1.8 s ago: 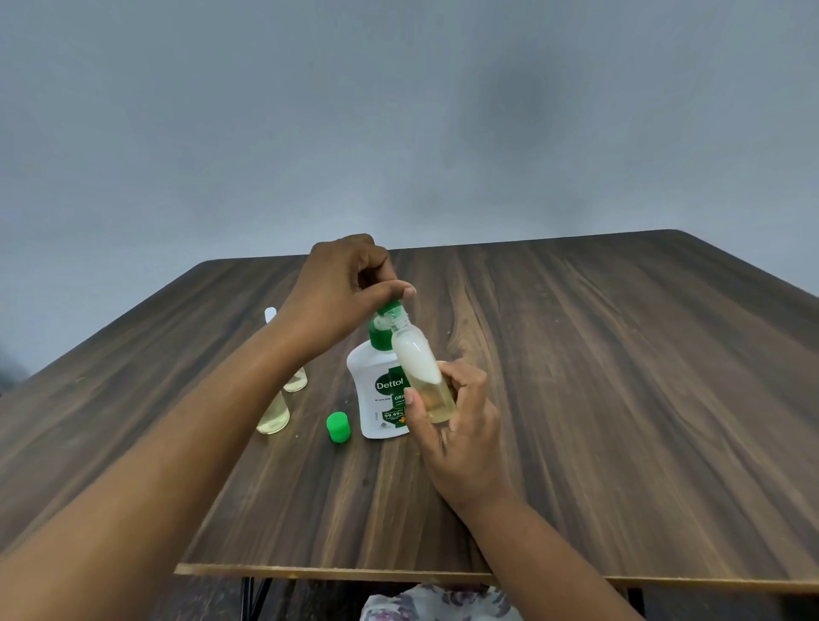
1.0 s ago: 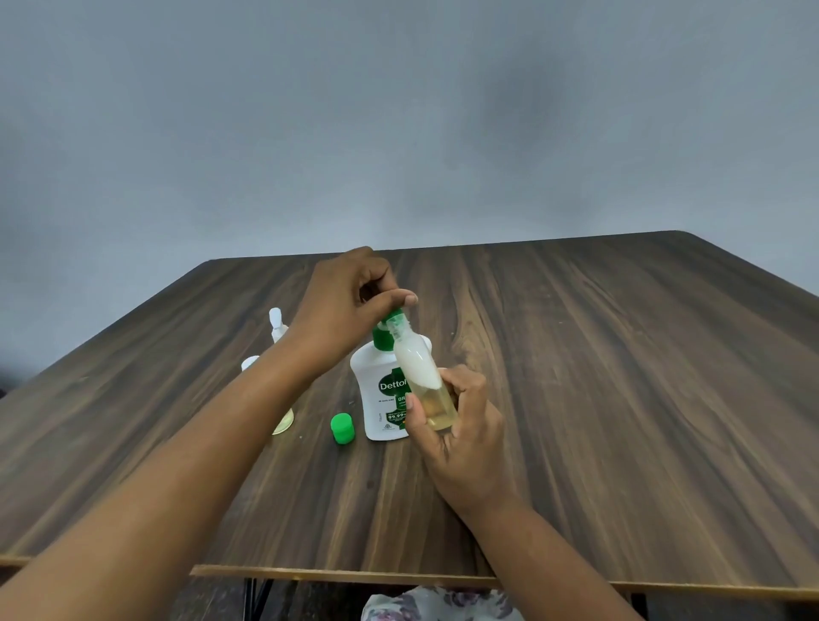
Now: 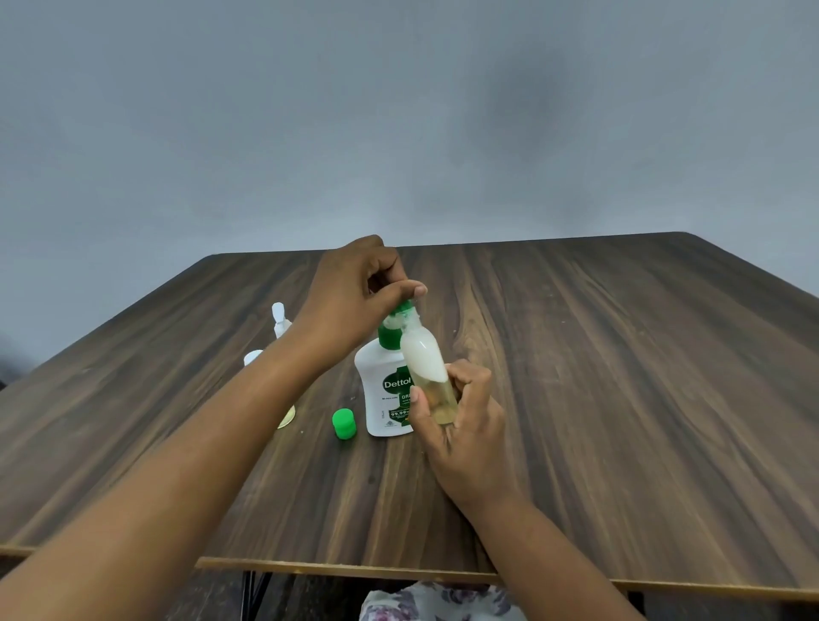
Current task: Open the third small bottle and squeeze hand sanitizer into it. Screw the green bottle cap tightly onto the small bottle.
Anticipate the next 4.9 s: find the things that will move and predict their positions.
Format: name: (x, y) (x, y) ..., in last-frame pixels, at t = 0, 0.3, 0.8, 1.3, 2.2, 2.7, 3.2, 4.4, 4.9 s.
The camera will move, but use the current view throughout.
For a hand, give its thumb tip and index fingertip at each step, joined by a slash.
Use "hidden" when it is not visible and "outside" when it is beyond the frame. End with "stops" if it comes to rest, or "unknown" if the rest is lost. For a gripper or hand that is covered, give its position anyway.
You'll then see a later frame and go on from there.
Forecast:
small clear bottle (takes the green cap): (426, 369) (430, 371) (427, 372) (425, 372) (426, 372) (428, 377) (418, 395) (392, 427) (390, 430)
green bottle cap: (344, 424) (344, 424) (344, 424) (344, 424) (344, 424) (344, 424) (344, 425) (378, 398) (382, 399)
left hand: (424, 286)/(397, 299) (429, 286)/(401, 299) (424, 289)/(396, 302) (421, 289)/(395, 303) (417, 278)/(398, 298) (352, 361)/(355, 361) (361, 442)/(343, 411) (396, 408)/(361, 353) (368, 407)/(345, 366)
right hand: (418, 382)/(443, 366) (423, 383)/(447, 367) (420, 386)/(442, 370) (418, 387)/(441, 370) (416, 390)/(433, 351) (416, 395)/(430, 359) (400, 413)/(418, 380) (374, 455)/(396, 422) (375, 455)/(395, 419)

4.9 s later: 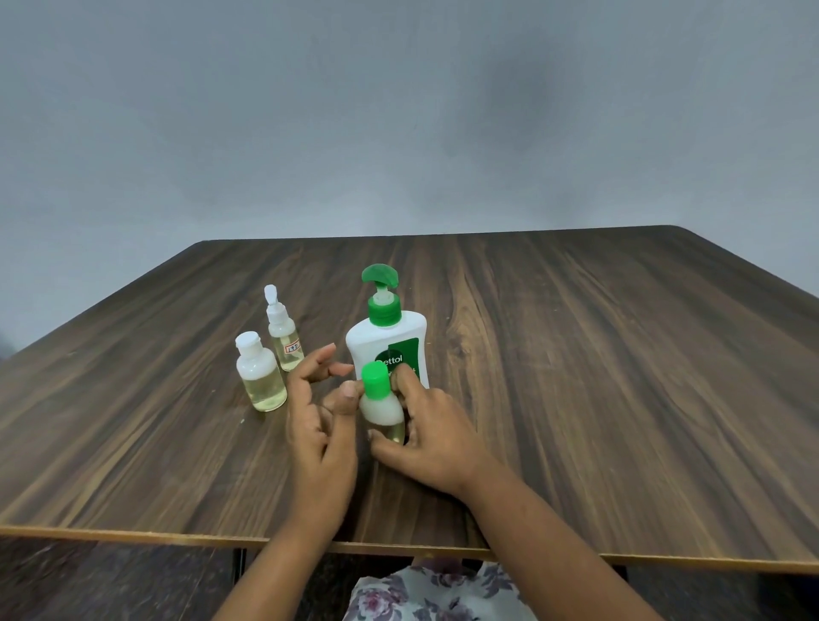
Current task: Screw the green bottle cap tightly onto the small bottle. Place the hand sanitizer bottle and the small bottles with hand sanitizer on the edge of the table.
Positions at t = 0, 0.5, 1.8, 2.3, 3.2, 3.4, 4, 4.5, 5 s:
small clear bottle (takes the green cap): (383, 411) (385, 411) (360, 418) (265, 424) (238, 414) stops
green bottle cap: (375, 379) (371, 378) (339, 391) (244, 385) (221, 376) stops
white and green Dettol pump bottle: (386, 347) (386, 347) (386, 347) (386, 347) (391, 352) (399, 336) (407, 261) (413, 230) (406, 213)
left hand: (361, 385)/(338, 344) (376, 392)/(345, 351) (355, 400)/(359, 374) (262, 399)/(268, 367) (392, 361)/(364, 348) (396, 350)/(378, 341) (400, 278)/(386, 266) (408, 244)/(397, 238) (403, 238)/(389, 226)
right hand: (367, 434)/(388, 399) (368, 431)/(388, 400) (349, 435)/(352, 388) (316, 458)/(325, 421) (407, 382)/(421, 352) (416, 368)/(424, 354) (417, 290)/(426, 282) (422, 258)/(428, 253) (419, 244)/(423, 241)

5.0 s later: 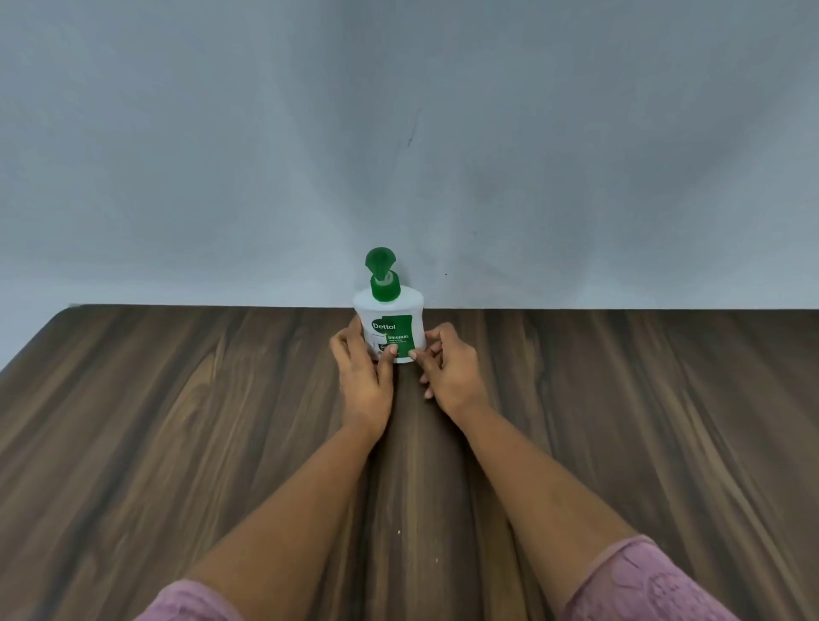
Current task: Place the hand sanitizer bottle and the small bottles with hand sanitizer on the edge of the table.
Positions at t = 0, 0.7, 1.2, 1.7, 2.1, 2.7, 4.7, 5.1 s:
white and green Dettol pump bottle: (390, 318) (388, 281) stops
small clear bottle with white pump: outside outside outside outside outside (412, 444) (467, 289) (467, 289)
left hand: (388, 345)/(363, 316) (385, 310)/(359, 286) (370, 448)/(357, 404) outside outside (394, 482)/(397, 450) unknown
right hand: (417, 348)/(424, 344) (417, 313)/(428, 308) (400, 450)/(407, 438) outside outside (408, 476)/(415, 448) unknown

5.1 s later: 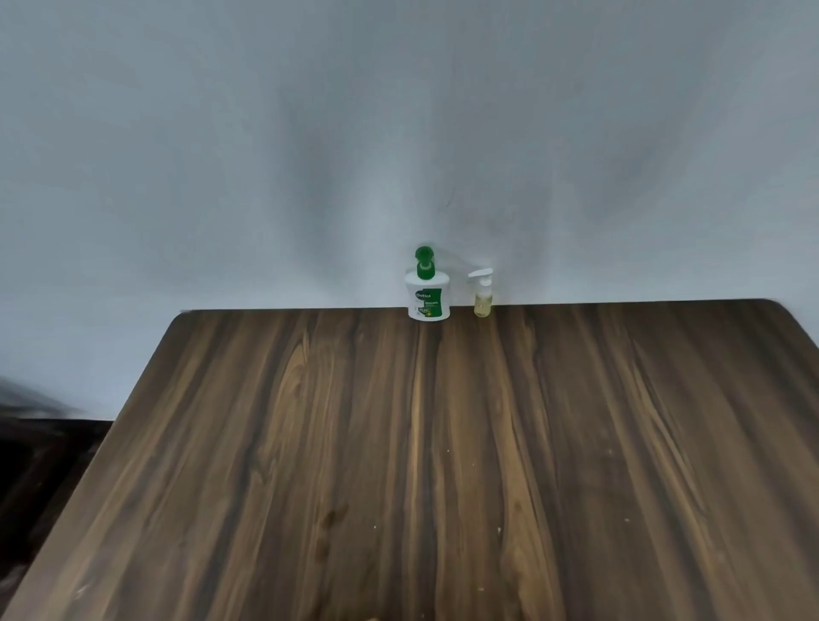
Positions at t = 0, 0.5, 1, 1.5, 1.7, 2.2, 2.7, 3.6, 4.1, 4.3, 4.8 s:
small clear bottle (takes the green cap): hidden hidden hidden hidden hidden hidden hidden outside (528, 460) (550, 398) (570, 305)
green bottle cap: hidden hidden hidden hidden hidden hidden hidden outside (540, 449) (562, 379) (579, 286)
small clear bottle with white cap: hidden hidden (436, 464) (516, 347) (525, 321) (527, 298) stops

